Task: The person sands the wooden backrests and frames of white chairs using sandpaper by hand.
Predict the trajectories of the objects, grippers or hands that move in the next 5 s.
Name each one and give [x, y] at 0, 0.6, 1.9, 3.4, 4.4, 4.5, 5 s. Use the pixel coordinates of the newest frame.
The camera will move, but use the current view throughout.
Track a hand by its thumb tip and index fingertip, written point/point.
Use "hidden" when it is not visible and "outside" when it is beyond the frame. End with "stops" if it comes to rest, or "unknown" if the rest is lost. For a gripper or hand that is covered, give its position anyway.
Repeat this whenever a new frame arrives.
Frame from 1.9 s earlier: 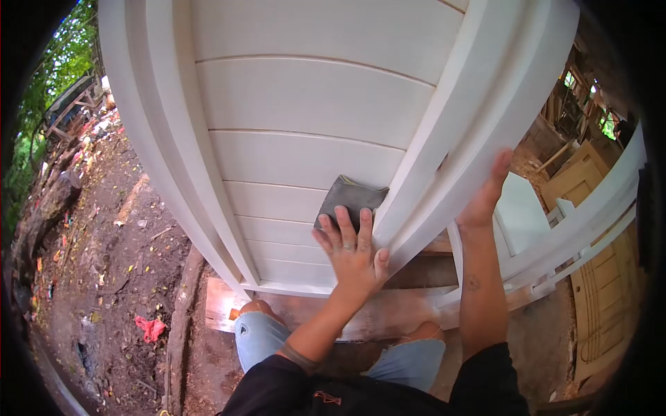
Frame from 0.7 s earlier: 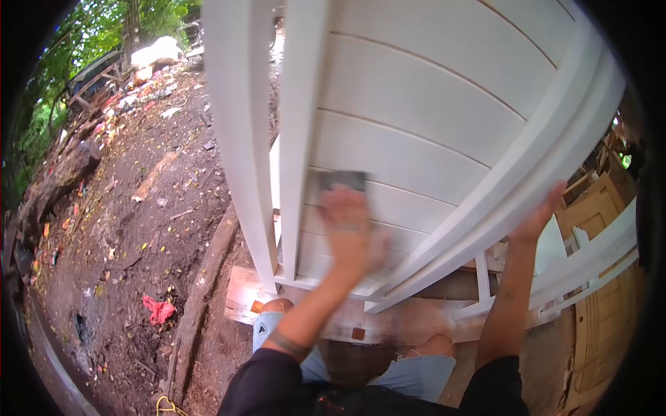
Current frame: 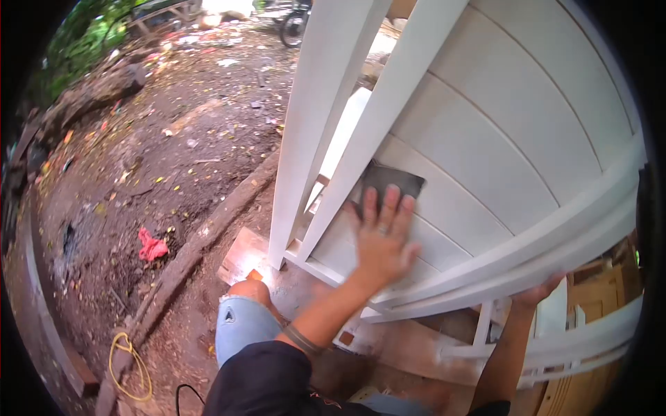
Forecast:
dark gray sandpaper sheet: [390, 187] [362, 200] [348, 222] [405, 264] [194, 211] [175, 168] [250, 182]
left hand: [422, 242]/[411, 196] [424, 271]/[423, 230] [385, 274]/[379, 246] [395, 276]/[408, 264] [216, 211]/[191, 199] [201, 161]/[169, 145] [264, 182]/[275, 170]
right hand: [565, 274]/[557, 242] [525, 294]/[500, 250] [514, 286]/[504, 251] unknown

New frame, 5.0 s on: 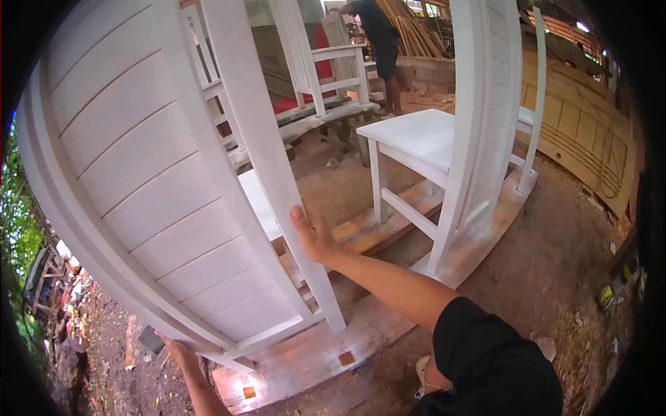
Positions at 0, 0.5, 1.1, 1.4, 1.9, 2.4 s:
dark gray sandpaper sheet: [153, 339] [151, 346] [151, 351] [152, 349] [154, 352] [156, 354]
left hand: [155, 332]/[160, 320] [153, 333]/[163, 324] [158, 335]/[160, 328] [162, 332]/[160, 324] [163, 335]/[163, 331] [159, 342]/[170, 334]
right hand: [291, 210]/[287, 207] [296, 208]/[293, 204] [301, 217]/[304, 223] [300, 219]/[304, 204] [273, 167]/[282, 144] [274, 172]/[293, 133]

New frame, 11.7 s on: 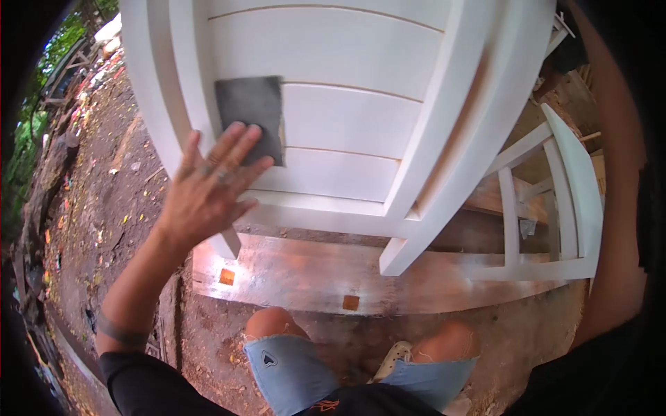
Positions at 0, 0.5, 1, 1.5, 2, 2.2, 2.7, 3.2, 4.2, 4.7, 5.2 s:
dark gray sandpaper sheet: hidden hidden hidden [246, 95] [242, 88] hidden outside [94, 141] [254, 331] [374, 365] [444, 370]

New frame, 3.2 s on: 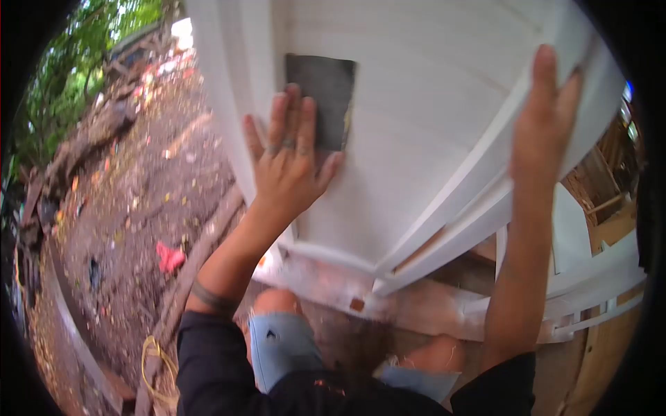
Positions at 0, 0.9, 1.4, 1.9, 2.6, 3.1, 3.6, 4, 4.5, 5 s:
dark gray sandpaper sheet: [318, 102] [313, 237] [379, 293] [430, 334] [617, 253] hidden hidden hidden hidden hidden
left hand: [336, 160]/[307, 102] [289, 260]/[289, 242] unknown
right hand: [544, 47]/[553, 48] [397, 191]/[411, 131] unknown

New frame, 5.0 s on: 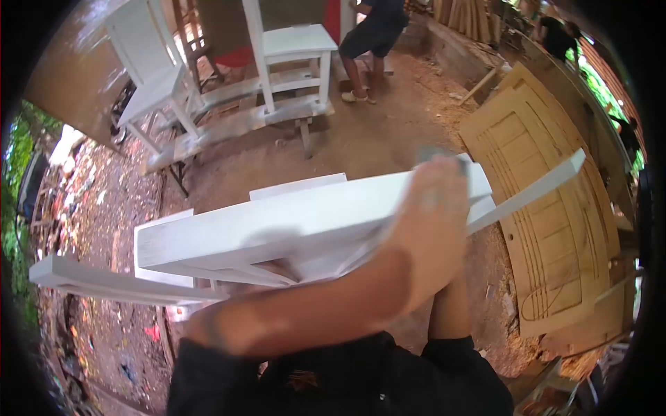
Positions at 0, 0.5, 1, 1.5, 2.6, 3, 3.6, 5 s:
dark gray sandpaper sheet: [439, 164] [446, 172] [423, 200] hidden [341, 204] [358, 202] hidden [488, 171]
left hand: [444, 239]/[452, 194] [437, 219]/[432, 176] [429, 216]/[409, 177] [352, 266]/[314, 240] [347, 278]/[347, 181] [363, 242]/[358, 174] [312, 222]/[287, 178] [480, 216]/[493, 170]
right hand: [433, 216]/[448, 191] [420, 235]/[407, 202] [426, 232]/[408, 206] [438, 284]/[426, 273] [368, 308]/[365, 303] [395, 277]/[391, 251] [404, 234]/[403, 202] [401, 237]/[398, 208]

